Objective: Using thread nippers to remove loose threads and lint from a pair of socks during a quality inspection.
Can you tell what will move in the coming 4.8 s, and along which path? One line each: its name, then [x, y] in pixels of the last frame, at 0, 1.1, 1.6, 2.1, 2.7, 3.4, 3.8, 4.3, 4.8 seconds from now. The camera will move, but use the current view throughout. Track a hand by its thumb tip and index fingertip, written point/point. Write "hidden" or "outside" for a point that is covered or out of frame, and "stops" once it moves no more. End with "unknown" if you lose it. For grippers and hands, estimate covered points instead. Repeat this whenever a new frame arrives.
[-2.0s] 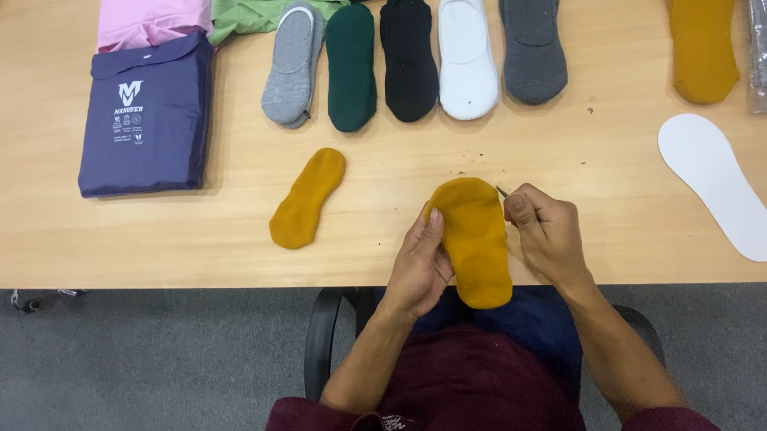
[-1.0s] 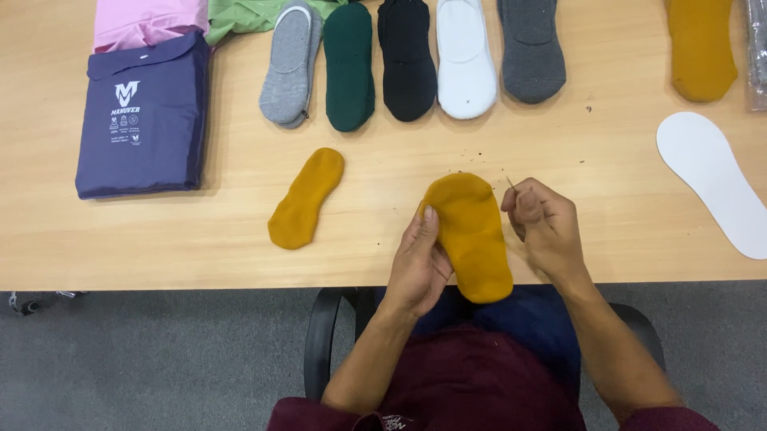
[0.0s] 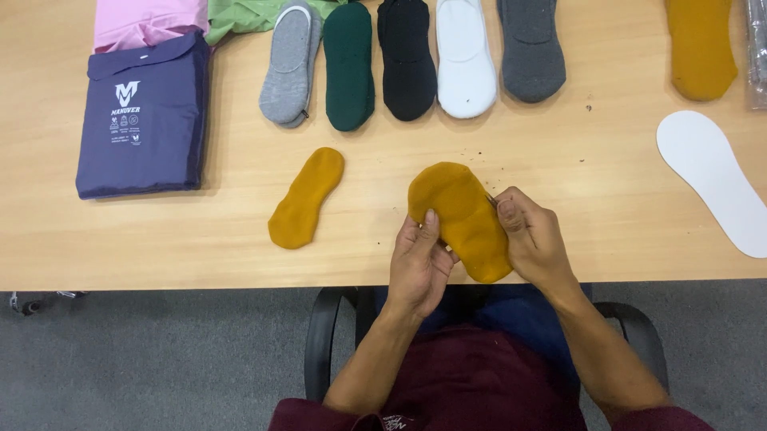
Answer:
mustard yellow no-show sock: [464, 221] [462, 222] [444, 210] [428, 204] [413, 202] [409, 203] stops
red-handled thread nippers: [493, 201] [493, 198] [521, 202] [534, 206] [501, 219] [501, 221] [498, 218] [514, 219] [529, 202]
left hand: [428, 211]/[442, 189] [429, 213]/[441, 192] [403, 204]/[415, 178] [403, 203]/[410, 175] [385, 204]/[390, 182] [381, 205]/[383, 183] [381, 204]/[383, 181] [382, 204]/[385, 180] [374, 207]/[375, 183]
right hand: [503, 199]/[490, 224] [500, 192]/[493, 223] [481, 212]/[507, 211] [486, 210]/[515, 216] [488, 213]/[483, 221] [487, 208]/[481, 228] [479, 211]/[481, 226] [472, 218]/[477, 207] [494, 190]/[498, 159]

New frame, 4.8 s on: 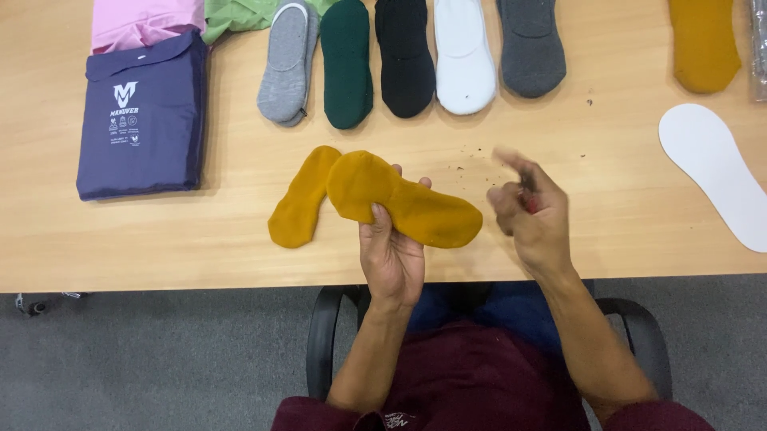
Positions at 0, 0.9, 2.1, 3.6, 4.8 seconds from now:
mustard yellow no-show sock: [403, 201] [396, 198] [463, 243] [464, 246] [477, 252]
red-handled thread nippers: [529, 199] [515, 215] hidden [521, 211] [521, 222]
left hand: [373, 206]/[374, 182] [365, 205]/[360, 177] [447, 221]/[466, 193] [448, 230]/[470, 207] [462, 240]/[491, 226]
right hand: [493, 187]/[497, 156] [481, 220]/[481, 197] [560, 181]/[527, 174] [509, 213]/[513, 206] [507, 224]/[509, 224]

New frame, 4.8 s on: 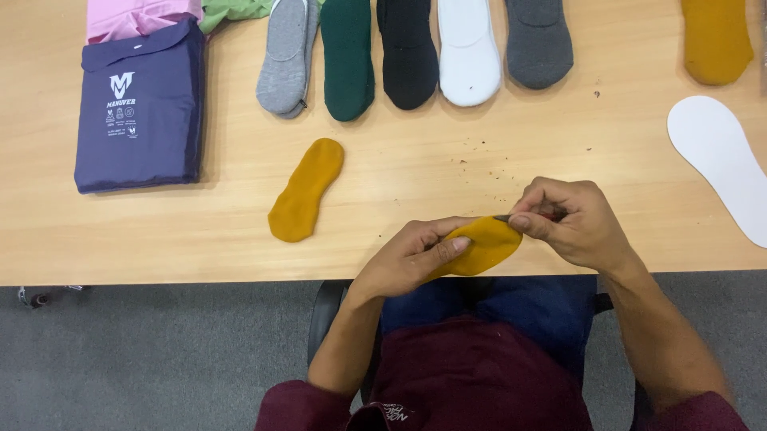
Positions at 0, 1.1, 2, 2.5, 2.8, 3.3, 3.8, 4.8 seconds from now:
mustard yellow no-show sock: [482, 248] [493, 254] [491, 271] [494, 275] [490, 264] [482, 252] [483, 256] [489, 269]
red-handled thread nippers: [527, 217] [537, 224] [533, 230] [532, 231] [547, 203] [519, 224] [529, 222] [528, 231]
left hand: [467, 236]/[496, 221] [485, 243]/[512, 230] [493, 255]/[499, 268] [499, 256]/[496, 274] [494, 241]/[496, 260] [484, 234]/[497, 241] [484, 238]/[495, 245] [491, 254]/[488, 268]
right hand: [512, 219]/[515, 219] [519, 234]/[526, 230] [515, 241]/[527, 239] [517, 249]/[519, 239] [540, 210]/[537, 201] [485, 233]/[481, 206] [512, 235]/[518, 220] [508, 249]/[521, 235]

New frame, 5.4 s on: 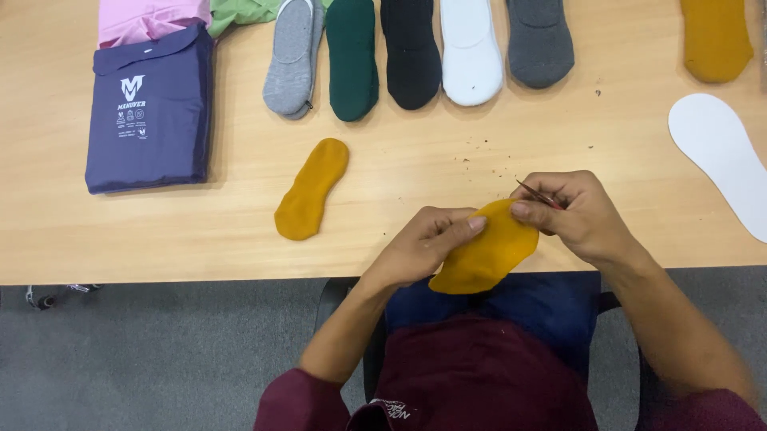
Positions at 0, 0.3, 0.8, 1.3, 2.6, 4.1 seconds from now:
mustard yellow no-show sock: [489, 249] [478, 220] [466, 215] [468, 216] [459, 220] [481, 217]
red-handled thread nippers: [542, 198] [555, 194] [583, 177] [543, 205] [507, 206] [528, 198]
left hand: [483, 220]/[464, 247] [455, 198]/[479, 204] [443, 183]/[468, 182] [448, 183]/[473, 185] [447, 188]/[464, 188] [486, 198]/[497, 190]
right hand: [512, 207]/[515, 216] [520, 181]/[527, 165] [544, 175]/[544, 187] [492, 202]/[496, 195] [481, 204]/[505, 188] [511, 201]/[521, 186]

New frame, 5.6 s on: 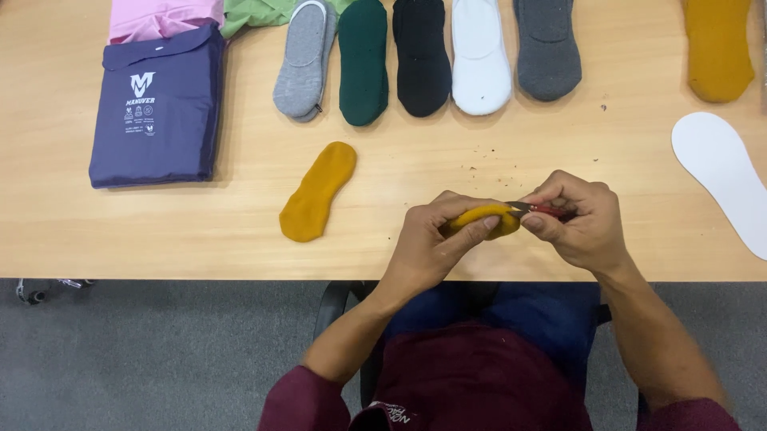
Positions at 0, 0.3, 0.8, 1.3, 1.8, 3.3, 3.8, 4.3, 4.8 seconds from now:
mustard yellow no-show sock: [485, 218] [489, 222] [493, 227] [495, 233] [499, 232] [506, 232] [505, 231] [504, 227] [492, 223]
red-handled thread nippers: [536, 210] [538, 212] [544, 217] [544, 223] [550, 222] [549, 222] [548, 222] [563, 210] [584, 163]
left hand: [497, 222]/[503, 205] [498, 227]/[508, 209] [502, 237]/[513, 215] [503, 243]/[518, 224] [499, 243]/[517, 222] [517, 244]/[525, 221] [516, 242]/[527, 221] [501, 221]/[512, 224] [478, 200]/[491, 205]
right hand: [523, 215]/[526, 205] [525, 219]/[528, 209] [528, 224]/[532, 219] [526, 235]/[532, 228] [532, 235]/[542, 227] [530, 229]/[538, 228] [530, 228]/[536, 227] [524, 207]/[526, 201] [560, 166]/[559, 186]

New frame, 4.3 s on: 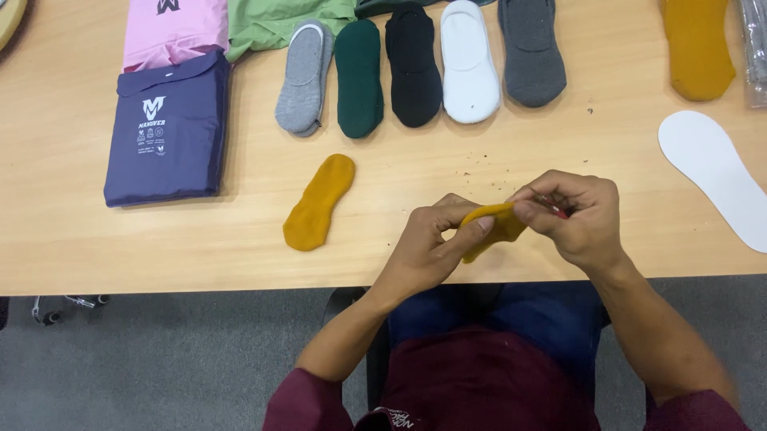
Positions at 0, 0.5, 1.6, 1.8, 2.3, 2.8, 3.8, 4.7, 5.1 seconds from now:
mustard yellow no-show sock: [495, 226] [484, 223] [477, 218] [478, 218] [481, 221] [481, 222] [479, 220] [474, 218] [473, 223]
red-handled thread nippers: [551, 208] [569, 162] [516, 196] [520, 181] [530, 190] [514, 197] [536, 193] [538, 195] [506, 204]
left hand: [490, 220]/[501, 222] [469, 202]/[483, 206] [475, 198]/[492, 201] [469, 196]/[486, 202] [479, 190]/[479, 177] [471, 191]/[473, 181] [477, 204]/[477, 187] [453, 185]/[461, 174] [453, 192]/[462, 181]
right hand: [514, 207]/[516, 201] [546, 167]/[547, 185] [497, 193]/[508, 208] [514, 177]/[511, 197] [499, 180]/[492, 189] [492, 193]/[498, 203] [504, 198]/[510, 184] [508, 189]/[513, 181] [489, 204]/[504, 209]

